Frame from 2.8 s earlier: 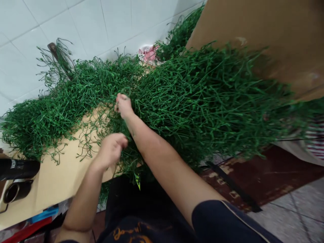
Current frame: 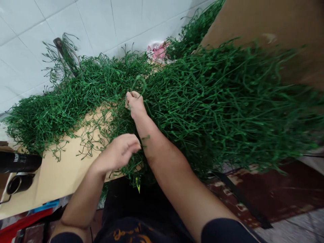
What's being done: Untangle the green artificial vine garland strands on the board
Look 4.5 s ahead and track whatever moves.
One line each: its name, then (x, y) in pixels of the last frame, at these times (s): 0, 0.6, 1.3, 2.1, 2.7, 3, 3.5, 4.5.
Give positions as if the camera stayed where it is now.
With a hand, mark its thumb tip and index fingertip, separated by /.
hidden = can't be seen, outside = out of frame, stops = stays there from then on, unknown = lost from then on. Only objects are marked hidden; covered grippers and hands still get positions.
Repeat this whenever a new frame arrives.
green artificial vine strand: (138, 88) (116, 102) (144, 84) (115, 103) (95, 124) (75, 175) hidden hidden
left hand: (138, 141)/(132, 150) (110, 112)/(110, 118) (130, 140)/(125, 152) (116, 110)/(112, 115) (90, 122)/(89, 127) (62, 178)/(63, 183) (46, 176)/(49, 181) (30, 41)/(51, 60)
right hand: (120, 93)/(126, 99) (106, 101)/(112, 105) (123, 89)/(125, 95) (105, 97)/(94, 106) (116, 89)/(111, 97) (116, 90)/(112, 98) (100, 140)/(102, 138) (100, 127)/(103, 130)

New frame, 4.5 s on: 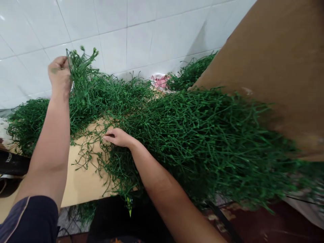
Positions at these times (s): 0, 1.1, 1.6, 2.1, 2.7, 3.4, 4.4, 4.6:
green artificial vine sprig with buds: (80, 66) (119, 119) (110, 136) (68, 140) (98, 154) (133, 143) (134, 133) (134, 137)
left hand: (62, 57)/(73, 74) (113, 136)/(117, 134) (96, 131)/(97, 133) (41, 122)/(47, 127) (87, 136)/(85, 144) (126, 176)/(117, 183) (137, 132)/(134, 136) (141, 134)/(135, 134)
right hand: (103, 139)/(106, 142) (116, 122)/(116, 122) (121, 113)/(120, 116) (105, 127)/(113, 121) (109, 144)/(109, 144) (144, 125)/(138, 127) (141, 144)/(139, 130) (140, 137)/(142, 139)

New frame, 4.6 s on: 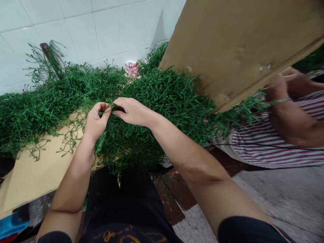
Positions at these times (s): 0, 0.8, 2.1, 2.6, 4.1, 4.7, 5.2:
green artificial vine sprig with buds: (108, 113) (106, 123) (105, 107) (103, 112) (116, 129) (109, 119) (96, 113)
left hand: (112, 108)/(109, 110) (98, 121)/(97, 127) (88, 127)/(85, 123) (107, 111)/(106, 110) (58, 111)/(62, 115) (82, 116)/(81, 118) (99, 119)/(95, 126)
right hand: (113, 113)/(115, 114) (113, 110)/(110, 111) (110, 90)/(107, 93) (106, 102)/(105, 103) (118, 110)/(123, 123) (118, 99)/(121, 110) (95, 118)/(105, 119)

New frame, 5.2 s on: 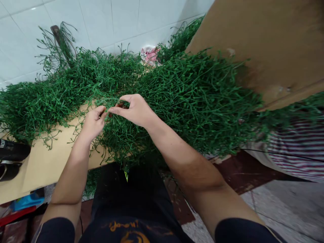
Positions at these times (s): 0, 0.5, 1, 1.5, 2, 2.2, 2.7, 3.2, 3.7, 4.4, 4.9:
green artificial vine sprig with buds: (109, 105) (114, 107) (113, 105) (134, 76) (129, 92) (124, 94) (120, 94) (116, 100) (128, 72) (122, 90) (133, 68)
left hand: (112, 111)/(106, 119) (115, 112)/(110, 120) (122, 113)/(118, 122) (120, 122)/(120, 128) (127, 103)/(122, 97) (123, 100)/(119, 99) (121, 101)/(116, 96) (116, 107)/(114, 116) (116, 117)/(116, 122) (121, 97)/(118, 111) (128, 108)/(128, 113)
right hand: (108, 110)/(118, 112) (125, 105)/(123, 106) (118, 106)/(126, 113) (147, 56)/(143, 75) (133, 67)/(134, 84) (132, 81)/(133, 87) (123, 98)/(129, 104) (121, 90)/(131, 97) (141, 65)/(145, 77) (126, 81)/(136, 90) (144, 60)/(148, 73)

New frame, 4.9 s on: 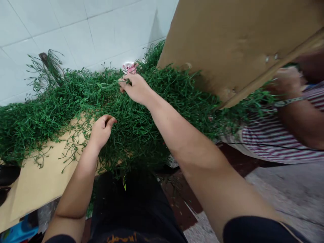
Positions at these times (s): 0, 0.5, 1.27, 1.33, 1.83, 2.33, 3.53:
green artificial vine sprig with buds: (112, 86) (109, 97) (114, 94) (111, 89) (105, 103) (106, 110) (112, 67)
left hand: (113, 120)/(114, 124) (107, 112)/(106, 121) (95, 120)/(93, 113) (92, 117)/(91, 110) (113, 111)/(113, 117) (111, 115)/(108, 126) (105, 117)/(108, 124)
right hand: (121, 79)/(125, 89) (103, 103)/(114, 107) (114, 88)/(116, 97) (113, 91)/(114, 99) (109, 97)/(114, 106) (107, 97)/(110, 100) (117, 68)/(120, 76)

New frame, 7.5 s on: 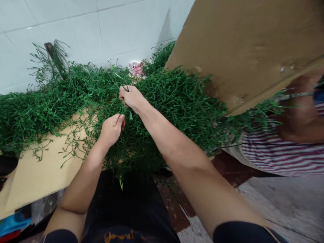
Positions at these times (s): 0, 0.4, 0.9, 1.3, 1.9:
green artificial vine sprig with buds: (124, 95) (134, 77) (118, 85) (117, 89) (114, 88)
left hand: (122, 115)/(122, 127) (117, 128)/(115, 142) (104, 113)/(101, 105) (112, 109)/(114, 115) (109, 113)/(108, 124)
right hand: (120, 87)/(122, 96) (128, 81)/(128, 87) (113, 88)/(115, 93) (110, 83)/(113, 96) (113, 92)/(115, 104)

